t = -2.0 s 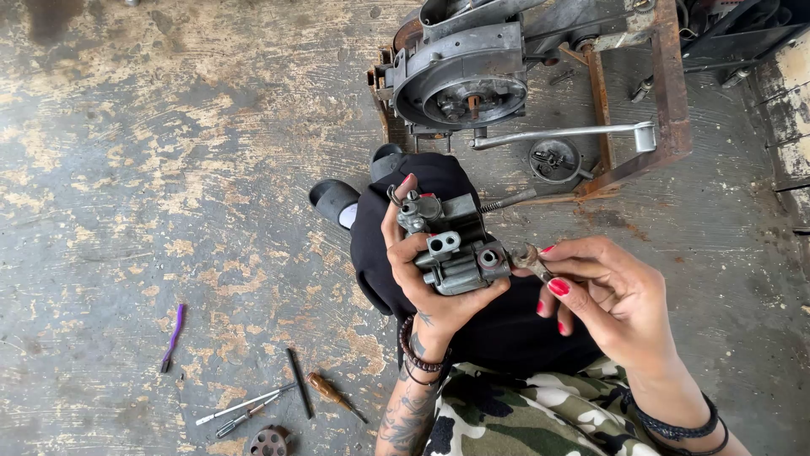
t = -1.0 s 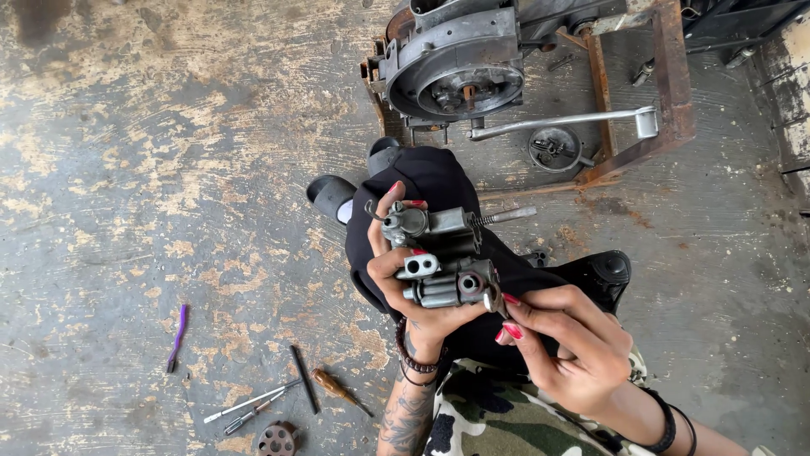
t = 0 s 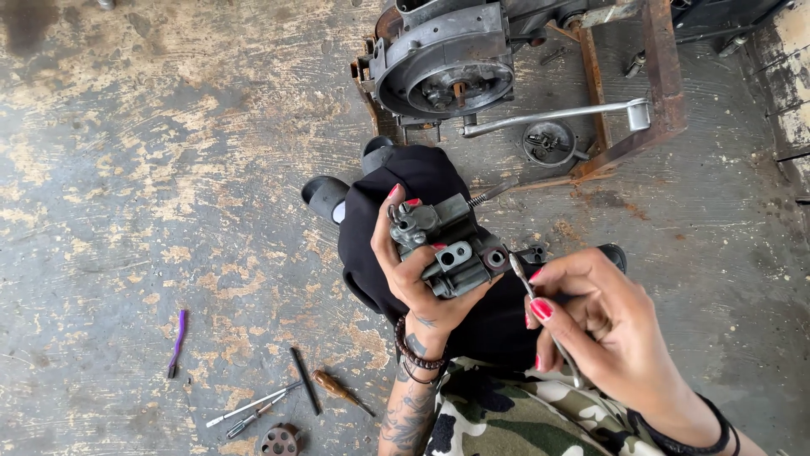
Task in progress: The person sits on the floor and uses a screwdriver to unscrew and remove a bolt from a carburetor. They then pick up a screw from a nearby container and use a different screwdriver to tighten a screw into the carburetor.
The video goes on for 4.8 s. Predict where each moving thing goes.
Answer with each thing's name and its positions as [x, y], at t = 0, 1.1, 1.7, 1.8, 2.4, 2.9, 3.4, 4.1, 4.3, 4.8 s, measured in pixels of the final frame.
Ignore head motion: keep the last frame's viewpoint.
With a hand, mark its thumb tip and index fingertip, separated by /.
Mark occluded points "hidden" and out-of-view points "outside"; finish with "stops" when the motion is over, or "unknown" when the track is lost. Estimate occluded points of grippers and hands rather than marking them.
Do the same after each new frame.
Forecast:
silver wrench: [545, 317] [584, 264] [555, 291] [554, 296] [562, 304] [559, 287] [570, 319] [521, 203] [516, 198] [593, 292]
right hand: [534, 310]/[535, 293] [576, 305]/[567, 271] [547, 288]/[552, 276] [546, 291]/[550, 282] [551, 297]/[552, 286] [553, 305]/[545, 273] [553, 353]/[536, 324] [495, 181]/[514, 196] [486, 171]/[505, 187] [619, 333]/[626, 342]

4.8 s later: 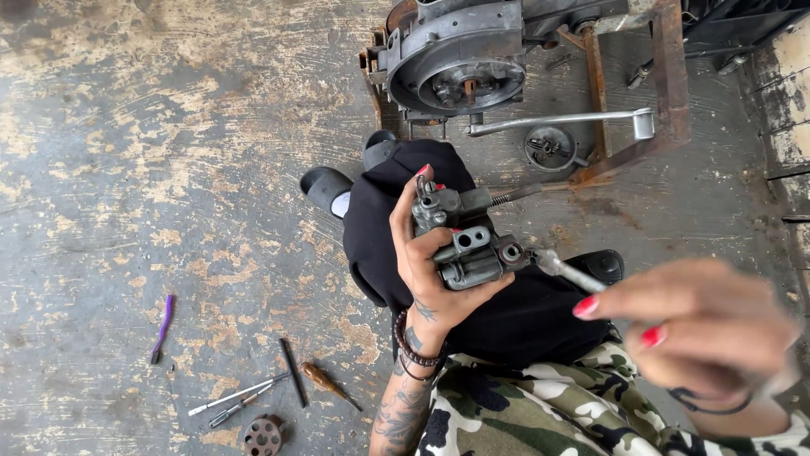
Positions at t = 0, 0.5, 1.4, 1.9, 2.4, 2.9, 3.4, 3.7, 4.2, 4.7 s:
silver wrench: [605, 290] [594, 326] [583, 321] [595, 237] [565, 190] [600, 326] [584, 316] [604, 275] [562, 188] [590, 325]
left hand: [511, 271]/[451, 231] [513, 264]/[453, 228] [514, 265]/[456, 230] [512, 269]/[466, 232] [516, 275]/[470, 232] [520, 270]/[465, 226] [517, 265]/[460, 222] [516, 267]/[463, 223] [518, 273]/[467, 227] [518, 269]/[454, 224]
right hand: [628, 333]/[638, 340] [662, 421]/[624, 365] [595, 367]/[601, 353] [607, 214]/[584, 237] [560, 132]/[557, 178] [644, 415]/[621, 357] [612, 388]/[598, 346] [637, 305]/[595, 285] [554, 130]/[558, 177] [622, 399]/[612, 364]

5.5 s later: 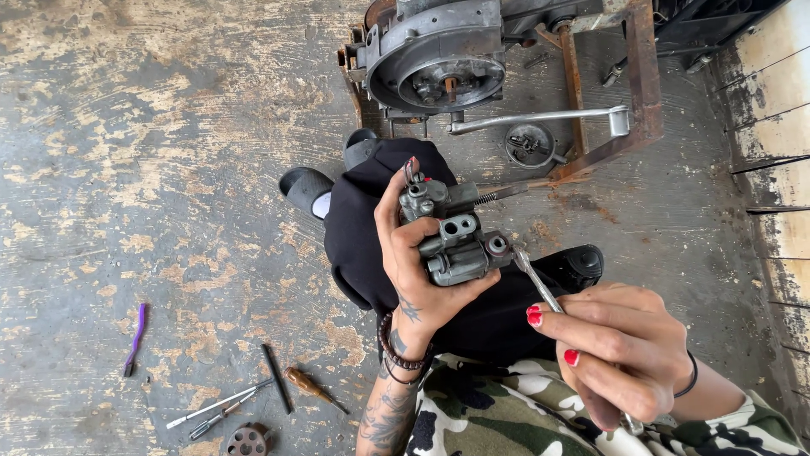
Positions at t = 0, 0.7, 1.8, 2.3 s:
silver wrench: [566, 323] [568, 323] [574, 205] [744, 209]
left hand: [501, 267]/[437, 221] [505, 261]/[441, 220] [504, 267]/[450, 223] [501, 267]/[436, 202]
right hand: [610, 412]/[587, 365] [597, 405]/[590, 362] [580, 150]/[565, 202] outside

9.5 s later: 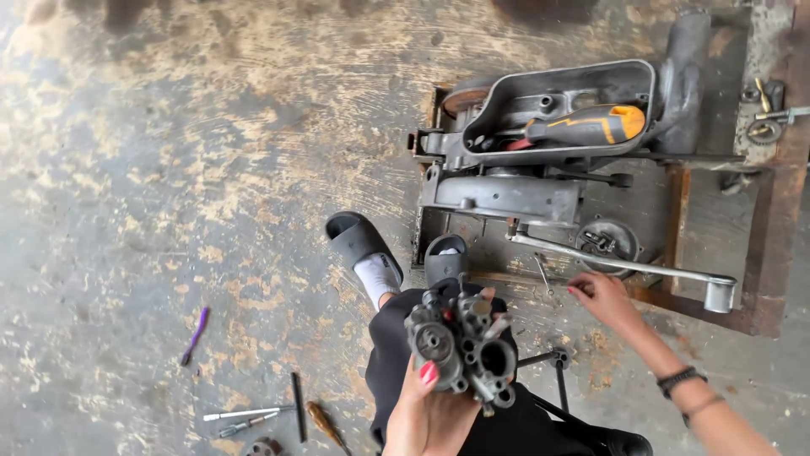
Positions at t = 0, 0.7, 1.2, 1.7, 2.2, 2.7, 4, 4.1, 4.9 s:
gray metal carburetor: [462, 346] [467, 411] [443, 447] [445, 425] [450, 417] [445, 422] [440, 432] [435, 447] [419, 436]
yellow and gray screwdriver: [572, 128] [572, 128] [572, 128] [572, 128] [572, 128] [572, 128] [572, 128] [572, 128] [523, 112]
left hand: [437, 365]/[459, 303] [441, 434]/[445, 374] outside/[439, 410] [433, 443]/[438, 386] [427, 421]/[439, 383] [427, 430]/[434, 385] [397, 428]/[431, 378] [376, 430]/[412, 414] [348, 420]/[415, 361]
right hand: [569, 291]/[567, 285] outside outside outside outside outside outside outside [544, 115]/[553, 72]

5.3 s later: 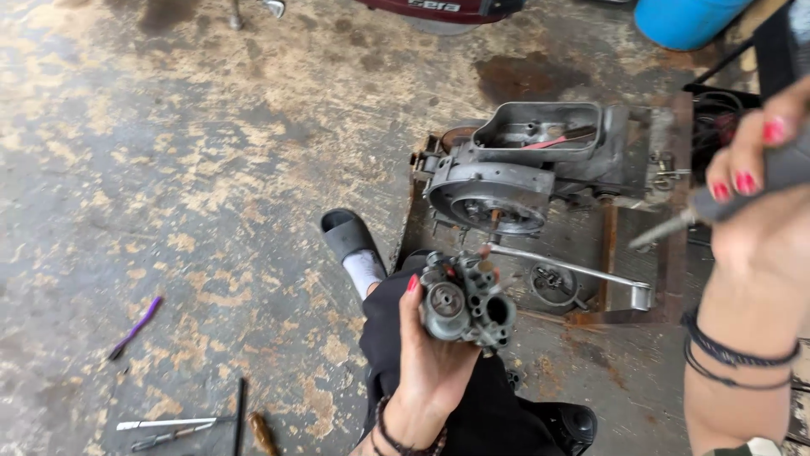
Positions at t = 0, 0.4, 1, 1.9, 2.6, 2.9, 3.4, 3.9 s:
gray metal carburetor: [466, 303] [467, 310] [448, 321] [434, 320] [436, 319] [433, 320] [436, 318] [428, 316]
yellow and gray screwdriver: [740, 190] [755, 451] hidden hidden outside outside [485, 438] [502, 452]
left hand: [416, 281]/[473, 257] [417, 292]/[469, 266] [392, 312]/[455, 268] [386, 312]/[446, 274] [389, 310]/[443, 273] [386, 311]/[443, 274] [387, 309]/[436, 282] [380, 306]/[426, 278]
right hand: outside/[772, 137] [797, 387]/[777, 259] outside outside/[581, 418] [518, 416]/[628, 393] [529, 396]/[523, 309] [537, 413]/[467, 282] [538, 424]/[457, 320]

